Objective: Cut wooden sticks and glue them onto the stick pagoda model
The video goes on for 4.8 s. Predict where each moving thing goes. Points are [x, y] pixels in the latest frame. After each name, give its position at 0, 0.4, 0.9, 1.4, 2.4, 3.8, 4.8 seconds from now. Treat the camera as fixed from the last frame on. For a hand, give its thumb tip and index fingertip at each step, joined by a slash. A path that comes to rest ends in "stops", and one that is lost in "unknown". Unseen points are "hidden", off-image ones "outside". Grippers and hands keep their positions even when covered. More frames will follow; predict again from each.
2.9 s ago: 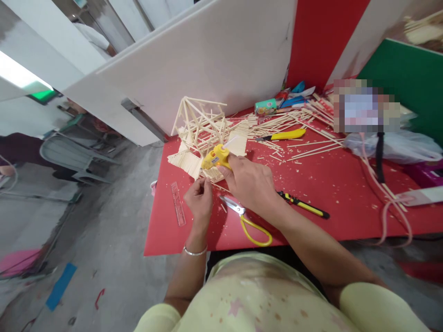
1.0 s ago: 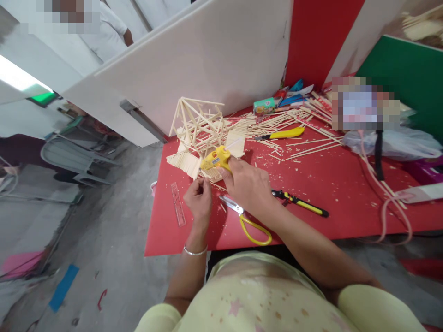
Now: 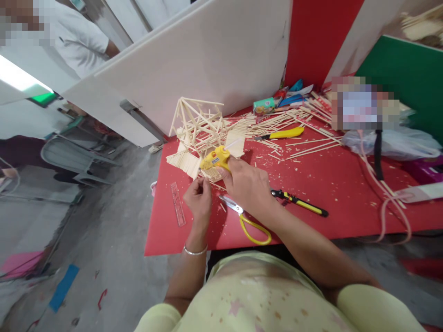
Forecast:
yellow hot glue gun: [216, 159] [216, 158] [217, 158] [217, 158] [219, 159] [222, 160] [225, 162]
right hand: [221, 167]/[228, 161] [222, 168]/[229, 160] [223, 167]/[229, 160] [223, 167]/[230, 160] [223, 167]/[229, 159] [227, 169]/[232, 165] [229, 173]/[235, 169]

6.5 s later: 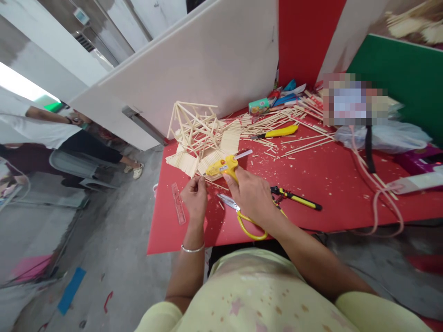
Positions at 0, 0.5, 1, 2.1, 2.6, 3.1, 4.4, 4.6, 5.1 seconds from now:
yellow hot glue gun: [224, 166] [222, 167] [216, 166] [197, 202] [202, 203] [211, 192] [202, 171] [206, 168] [207, 166]
wooden stick pagoda model: [200, 141] [200, 141] [200, 141] [202, 147] [201, 145] [211, 137] [199, 144] stops
left hand: [203, 178]/[207, 183] [203, 179]/[207, 182] [207, 180]/[210, 183] [188, 181]/[189, 174] [182, 178]/[190, 171] [193, 156]/[195, 153] [184, 179]/[188, 172] [184, 181]/[184, 174] [191, 179]/[196, 185]
right hand: [228, 176]/[234, 173] [227, 176]/[234, 175] [217, 179]/[229, 176] [205, 213]/[200, 200] [217, 212]/[201, 203] [228, 207]/[213, 191] [202, 183]/[213, 182] [207, 180]/[217, 177] [209, 177]/[216, 172]

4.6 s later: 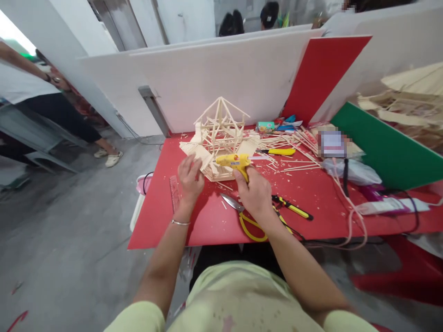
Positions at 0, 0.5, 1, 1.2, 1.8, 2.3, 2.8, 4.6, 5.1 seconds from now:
yellow hot glue gun: [235, 161] [234, 161] [232, 160] [232, 161] [234, 161] [233, 163] [234, 167] [291, 183] [276, 176]
short wooden stick: hidden hidden hidden hidden hidden hidden hidden [220, 203] [209, 173]
left hand: [200, 172]/[201, 166] [214, 170]/[215, 177] [212, 172]/[214, 176] [213, 171]/[214, 175] [213, 172]/[214, 174] [213, 171]/[213, 174] [214, 172]/[213, 175] [220, 204]/[220, 209] [211, 174]/[208, 176]
right hand: [237, 172]/[241, 173] [237, 170]/[238, 169] [237, 169]/[239, 166] [237, 170]/[238, 167] [240, 170]/[238, 166] [239, 172]/[238, 170] [240, 178]/[239, 172] [299, 189]/[300, 202] [284, 183]/[286, 197]

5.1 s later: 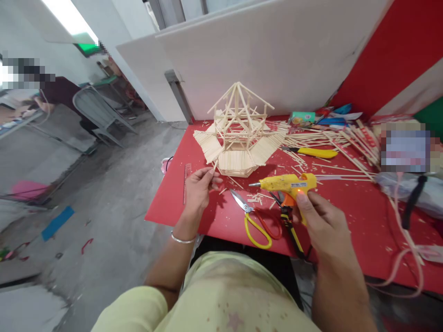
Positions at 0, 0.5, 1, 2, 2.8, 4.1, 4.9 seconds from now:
yellow hot glue gun: [290, 184] [281, 180] [277, 182] [242, 149] [239, 146] stops
left hand: [216, 170]/[214, 170] [219, 164]/[217, 169] [221, 162]/[218, 169] [218, 168]/[215, 169] stops
right hand: [298, 196]/[297, 212] [288, 192]/[289, 206] [285, 194]/[286, 207] [245, 161]/[253, 158] [242, 158]/[251, 152] [242, 154]/[251, 149] [242, 154]/[252, 149]

